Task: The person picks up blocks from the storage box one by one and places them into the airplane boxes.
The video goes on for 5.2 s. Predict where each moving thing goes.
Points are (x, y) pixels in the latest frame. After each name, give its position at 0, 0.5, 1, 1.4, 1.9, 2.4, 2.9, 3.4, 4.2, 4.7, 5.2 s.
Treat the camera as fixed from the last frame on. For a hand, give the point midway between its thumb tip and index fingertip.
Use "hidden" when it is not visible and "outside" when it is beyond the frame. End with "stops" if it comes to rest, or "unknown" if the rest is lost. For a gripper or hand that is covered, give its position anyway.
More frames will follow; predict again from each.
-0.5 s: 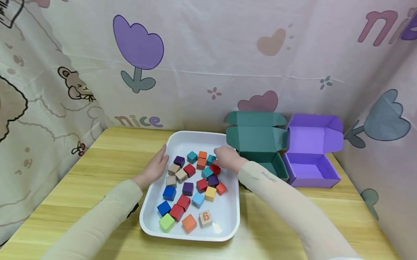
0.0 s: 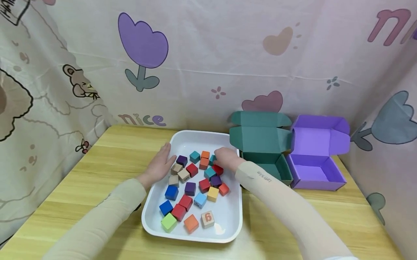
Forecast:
teal block: (212, 160) (212, 159) (213, 157) (217, 146) (238, 142) (251, 151) (252, 160) (249, 163) stops
right hand: (211, 164) (209, 164) (209, 161) (213, 148) (236, 143) (249, 153) (250, 162) (246, 165) (245, 164) (235, 154) (215, 163)

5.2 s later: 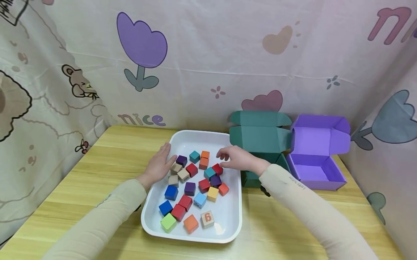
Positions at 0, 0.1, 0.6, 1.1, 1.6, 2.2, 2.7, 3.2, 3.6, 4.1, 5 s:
red block: (218, 169) (218, 169) (217, 168) (218, 166) (220, 158) (241, 153) (254, 156) (259, 159) (259, 162) (258, 162) (256, 164)
right hand: (214, 163) (212, 165) (212, 172) (214, 170) (217, 159) (238, 153) (251, 157) (257, 160) (257, 162) (255, 163) (252, 165)

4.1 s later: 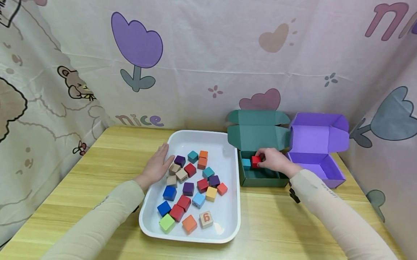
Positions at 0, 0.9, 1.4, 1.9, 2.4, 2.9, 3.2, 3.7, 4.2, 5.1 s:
right hand: (254, 162) (251, 164) (252, 164) (249, 156) (227, 151) (205, 156) (201, 162) (201, 165) (200, 166) (200, 162)

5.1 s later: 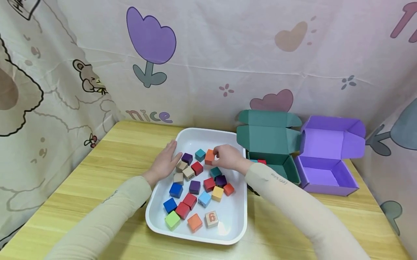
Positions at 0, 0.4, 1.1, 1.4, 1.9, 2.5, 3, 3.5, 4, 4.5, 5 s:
coral orange block: (210, 159) (220, 152) (244, 153) (261, 156) (275, 160) (272, 165) stops
right hand: (208, 161) (218, 154) (243, 154) (262, 157) (276, 162) (272, 165) (270, 168) (270, 166) (263, 157) (232, 156) (214, 166)

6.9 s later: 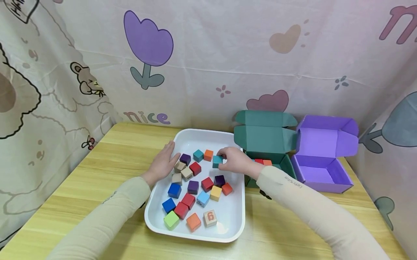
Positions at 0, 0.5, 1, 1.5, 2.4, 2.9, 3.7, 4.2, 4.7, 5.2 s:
teal block: (218, 162) (225, 156) (250, 154) (275, 161) (279, 163) (277, 165) stops
right hand: (213, 163) (223, 157) (247, 155) (274, 161) (278, 164) (277, 165) (274, 164) (242, 151) (207, 149) (205, 157)

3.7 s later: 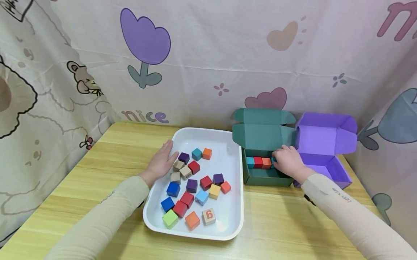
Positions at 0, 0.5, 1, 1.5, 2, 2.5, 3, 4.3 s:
bright orange block: (207, 154) (207, 154) (207, 154) (207, 154) (204, 154) (204, 155) (206, 152) (225, 145)
right hand: (272, 162) (240, 149) (205, 148) (204, 156) (201, 157) (201, 155) (201, 154) (224, 145)

